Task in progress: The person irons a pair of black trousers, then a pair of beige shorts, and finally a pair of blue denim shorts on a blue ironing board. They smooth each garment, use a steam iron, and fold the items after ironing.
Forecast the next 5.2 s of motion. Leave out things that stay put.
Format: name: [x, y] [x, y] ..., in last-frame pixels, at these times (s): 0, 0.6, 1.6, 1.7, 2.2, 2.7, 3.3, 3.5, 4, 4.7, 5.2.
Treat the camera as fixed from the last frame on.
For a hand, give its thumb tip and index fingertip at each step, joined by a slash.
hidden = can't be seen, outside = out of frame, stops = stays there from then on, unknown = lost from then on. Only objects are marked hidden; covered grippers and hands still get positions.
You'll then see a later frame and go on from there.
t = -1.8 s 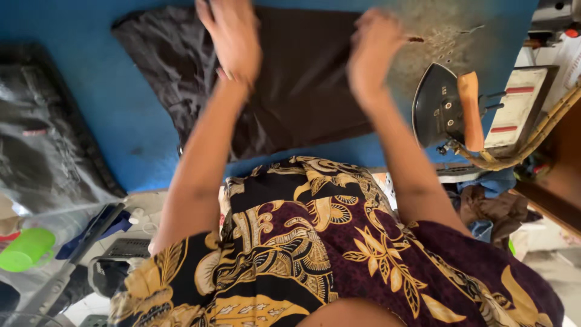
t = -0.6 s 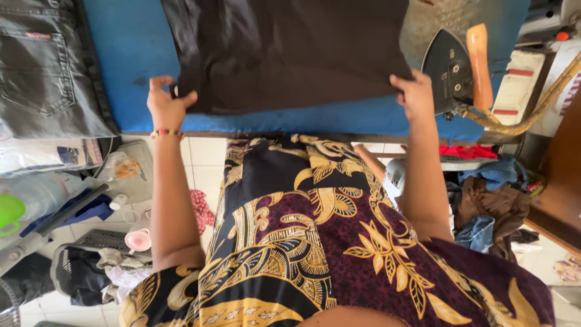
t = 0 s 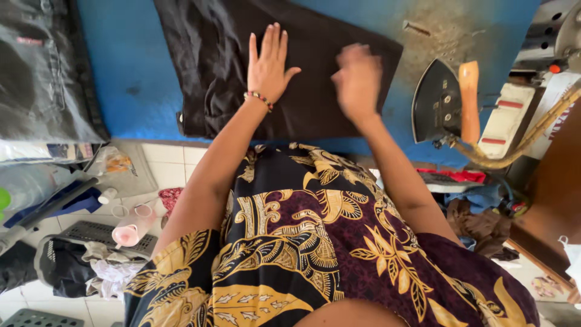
black trousers: [286, 73] [281, 75] [278, 84] [262, 65] [291, 72] [277, 78] [290, 88] [296, 87] [320, 72] [276, 89] [303, 117]
steam iron with wooden handle: [445, 102] [447, 108] [285, 97] [260, 96] [396, 59] [296, 98] [422, 122] stops
left hand: [297, 67]/[276, 24] [277, 31]/outside [219, 111]/[202, 99] [218, 112]/[203, 99] [210, 109]/[195, 99] [206, 113]/[193, 103] [205, 116]/[181, 107] [211, 132]/[208, 108] unknown
right hand: [339, 76]/[350, 53] [457, 109]/[495, 107] unknown

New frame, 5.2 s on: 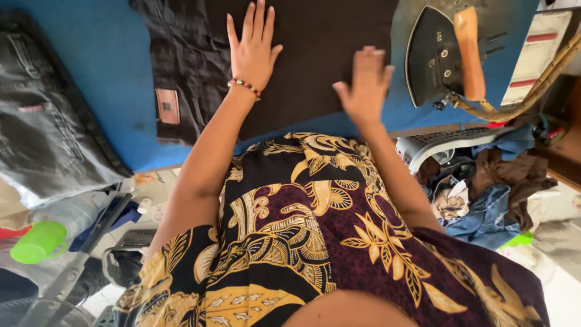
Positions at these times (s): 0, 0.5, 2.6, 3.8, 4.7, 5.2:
black trousers: [286, 59] [271, 81] [271, 81] [262, 95] [262, 86] [267, 80]
steam iron with wooden handle: [442, 59] [435, 68] [350, 47] [435, 79] [322, 106] [425, 53]
left hand: [284, 39]/outside outside [165, 43]/[134, 32] [332, 126]/[325, 115] [227, 110]/[225, 105] [357, 128]/[359, 122]
right hand: [335, 84]/[362, 53] [451, 66]/[501, 37] [377, 40]/[382, 23] [453, 73]/[463, 72] [333, 105]/[347, 75] [448, 41]/[468, 37]

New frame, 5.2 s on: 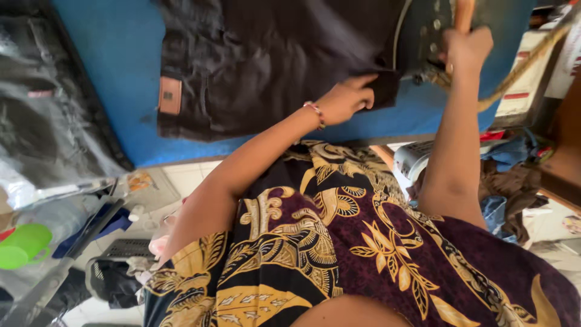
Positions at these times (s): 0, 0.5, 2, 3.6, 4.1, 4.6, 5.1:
black trousers: [272, 64] [278, 65] [209, 72] [301, 63] [288, 66] [273, 70] [308, 62]
steam iron with wooden handle: [431, 38] [449, 30] [449, 30] [451, 26] [342, 93] [300, 87] [423, 57]
left hand: [364, 111]/[366, 104] [311, 41]/outside [259, 42]/[249, 21] [235, 38]/[219, 28] unknown
right hand: [453, 28]/[472, 25] [363, 45]/[387, 17] [265, 87]/[258, 42] [466, 35]/outside [369, 100]/[384, 59] [331, 84]/[338, 59] [442, 56]/[466, 40]

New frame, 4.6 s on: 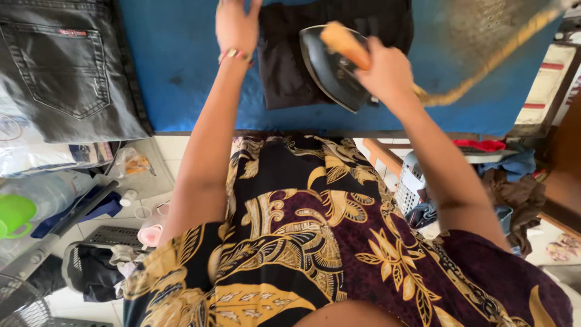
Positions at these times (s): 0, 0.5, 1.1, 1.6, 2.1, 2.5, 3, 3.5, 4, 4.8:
black trousers: [304, 53] [338, 49] [137, 29] [54, 39] stops
steam iron with wooden handle: [336, 65] [449, 54] stops
beige shorts: [449, 223] [449, 223] [449, 223] [449, 223] [449, 223] [449, 223] [450, 226] [466, 246] outside [255, 32]
left hand: outside [285, 13]/[262, 9] [80, 84]/[57, 85] [113, 60]/[70, 45] [376, 113]/[386, 102] [414, 158]/[428, 155] [410, 148]/[419, 148] [376, 135]/[384, 135] [442, 194]/[494, 162] [223, 87]/[206, 48]
right hand: [357, 74]/[367, 49] [461, 61]/[485, 47] outside [210, 186]/[183, 164] outside [473, 220]/[490, 239] [447, 220]/[474, 234] [462, 245]/[474, 246] outside [338, 24]/outside

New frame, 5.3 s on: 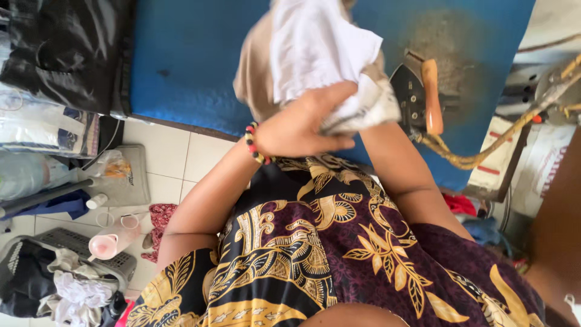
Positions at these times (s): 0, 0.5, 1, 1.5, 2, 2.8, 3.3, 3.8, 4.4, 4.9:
beige shorts: [313, 64] [306, 12] [250, 5] [312, 138] [327, 77] [258, 62] outside outside outside outside
left hand: [344, 147]/[355, 95] [184, 35]/[192, 9] outside [119, 145]/outside outside [306, 169]/[342, 163] outside unknown
right hand: [311, 44]/[308, 25] outside [316, 27]/[317, 9] [512, 29]/[507, 14] [526, 58]/[508, 45] [263, 31]/[256, 22] [472, 28]/[463, 15] [342, 60]/[336, 55] [294, 198]/[285, 183] [277, 107]/[273, 102]

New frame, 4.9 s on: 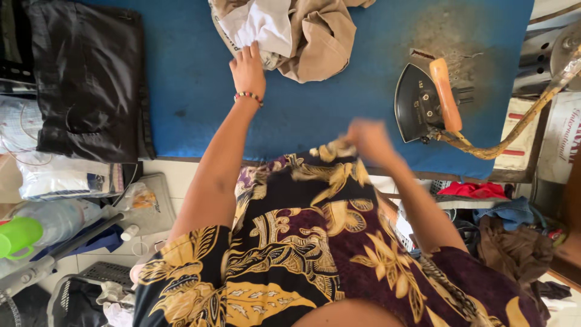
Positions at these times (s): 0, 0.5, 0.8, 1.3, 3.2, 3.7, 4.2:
beige shorts: [289, 36] [291, 17] [290, 55] outside [294, 96] [294, 99] [294, 108]
left hand: [261, 63]/[255, 32] [182, 13]/[184, 10] [204, 82]/[195, 76] outside [315, 115]/[317, 87] [318, 93]/[327, 64] [329, 82]/[335, 68]
right hand: [346, 132]/[342, 128] [382, 33]/[386, 25] [381, 119]/[371, 119] outside [334, 108]/[345, 85] [350, 99]/[357, 81] [365, 88]/[365, 68]

